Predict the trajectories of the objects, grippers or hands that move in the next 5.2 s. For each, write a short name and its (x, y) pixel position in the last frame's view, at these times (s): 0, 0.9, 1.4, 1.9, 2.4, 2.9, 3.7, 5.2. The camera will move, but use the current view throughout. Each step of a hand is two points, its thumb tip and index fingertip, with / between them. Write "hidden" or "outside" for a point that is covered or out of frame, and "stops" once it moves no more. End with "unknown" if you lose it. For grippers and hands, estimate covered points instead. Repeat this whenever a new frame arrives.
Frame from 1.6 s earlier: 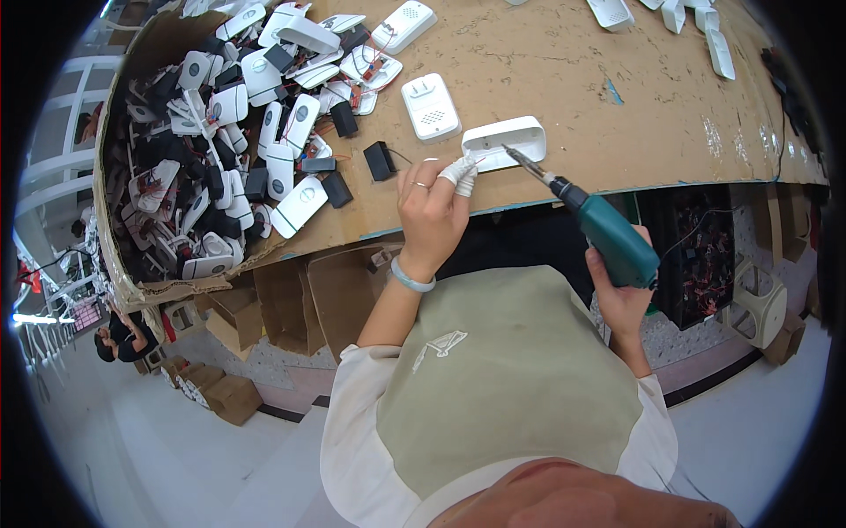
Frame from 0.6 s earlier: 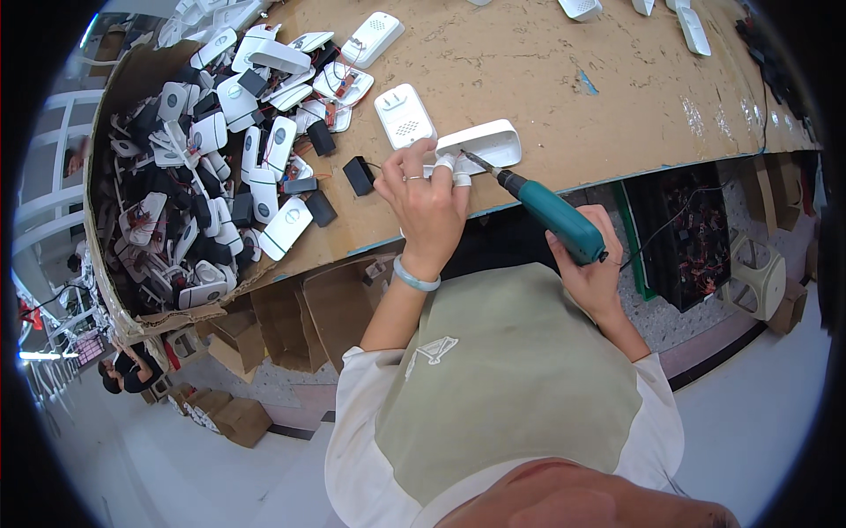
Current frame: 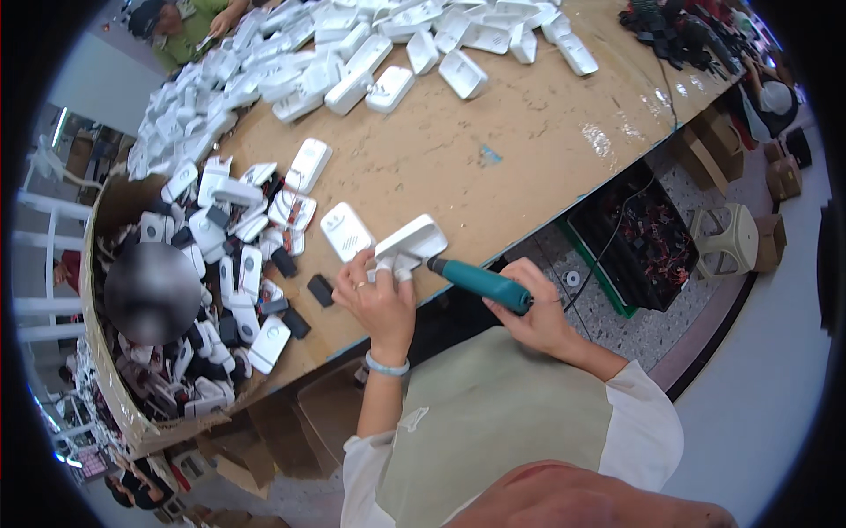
green soldering gun: (484, 284) (520, 276) (543, 266) (513, 287) (501, 279) (494, 276) (493, 276) (579, 234)
white plastic housing shell: (412, 242) (414, 238) (411, 235) (412, 251) (415, 239) (414, 239) (416, 240) (405, 317)
left hand: (399, 276)/(388, 270) (401, 269)/(390, 260) (391, 344)/(391, 327) (388, 295)/(378, 277) (394, 266)/(386, 257) (396, 265)/(386, 260) (399, 267)/(387, 263) (379, 325)/(373, 319)
right hand: (493, 299)/(501, 285) (511, 298)/(520, 283) (528, 290)/(539, 272) (506, 306)/(520, 283) (496, 298)/(504, 285) (491, 294)/(499, 279) (490, 293)/(499, 281) (552, 260)/(562, 237)

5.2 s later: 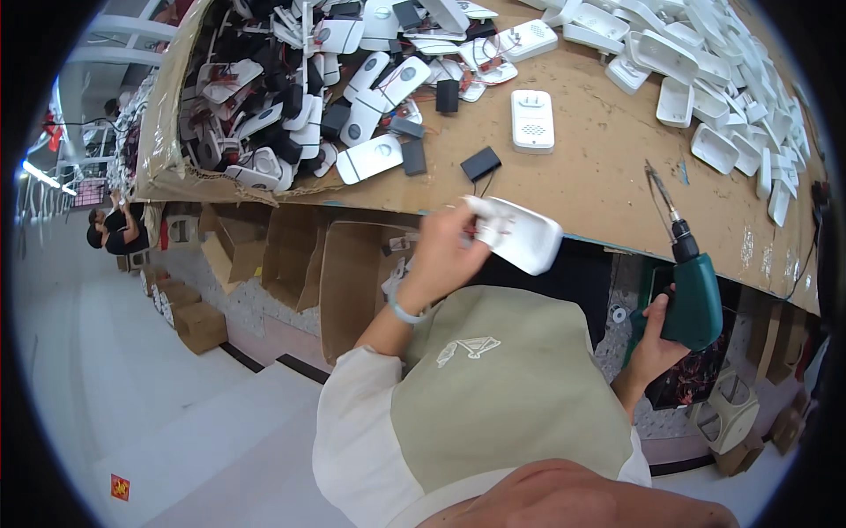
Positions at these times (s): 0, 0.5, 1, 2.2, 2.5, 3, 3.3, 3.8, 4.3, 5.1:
green soldering gun: (693, 293) (655, 302) (620, 270) (619, 264) (622, 269) (641, 295) (666, 303) (680, 297) (701, 267) (699, 268)
white plastic housing shell: (521, 235) (572, 173) (574, 182) (574, 181) (574, 182) (573, 181) (572, 180) (477, 228) (387, 157) (422, 214)
white panel with wired circuit board and black box: hidden (480, 193) (480, 193) (480, 193) (480, 193) (480, 193) (480, 193) (448, 212) (350, 192) (401, 241)
left hand: (493, 223)/(492, 214) (543, 177)/(538, 162) (544, 181)/(542, 172) (544, 180)/(542, 170) (544, 181)/(542, 170) (545, 180)/(543, 171) (542, 181)/(542, 169) (449, 212)/(450, 198) (363, 166)/(353, 161) (400, 218)/(396, 206)
right hand: (660, 293)/(680, 283) (624, 299)/(645, 290) (604, 277)/(620, 275) (602, 272)/(618, 268) (605, 276)/(619, 270) (615, 297)/(629, 294) (637, 306)/(657, 297) (652, 296)/(669, 293) (664, 270)/(687, 256) (663, 269)/(689, 256)

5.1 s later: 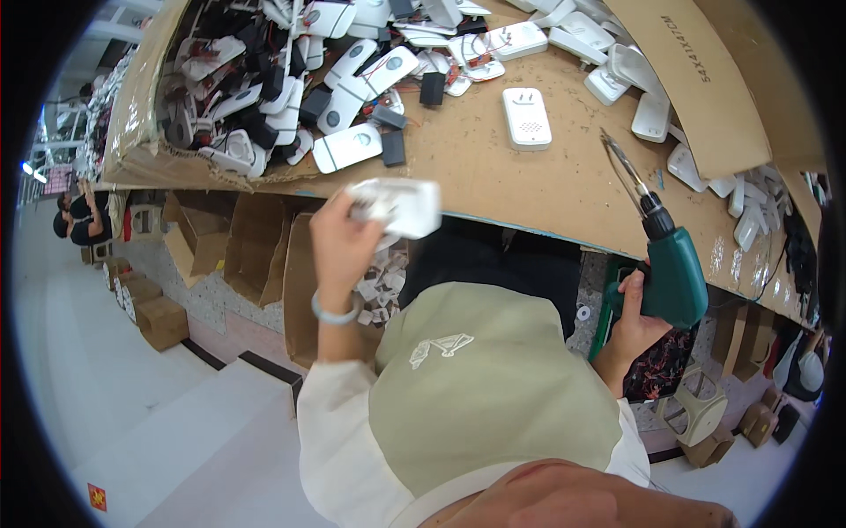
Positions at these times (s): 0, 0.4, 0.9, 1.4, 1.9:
white plastic housing shell: (400, 207) (354, 251) hidden hidden hidden
white plastic housing shell: (526, 117) (526, 117) (526, 117) (521, 116) (547, 148)
left hand: (377, 211)/(374, 198) (342, 273)/(341, 272) (374, 291)/(371, 295) (549, 169)/(511, 119) (517, 146)/(536, 121)
right hand: (638, 270)/(664, 258) (638, 263)/(659, 245) (631, 264)/(648, 247) (640, 259)/(656, 248) (646, 256)/(659, 249)

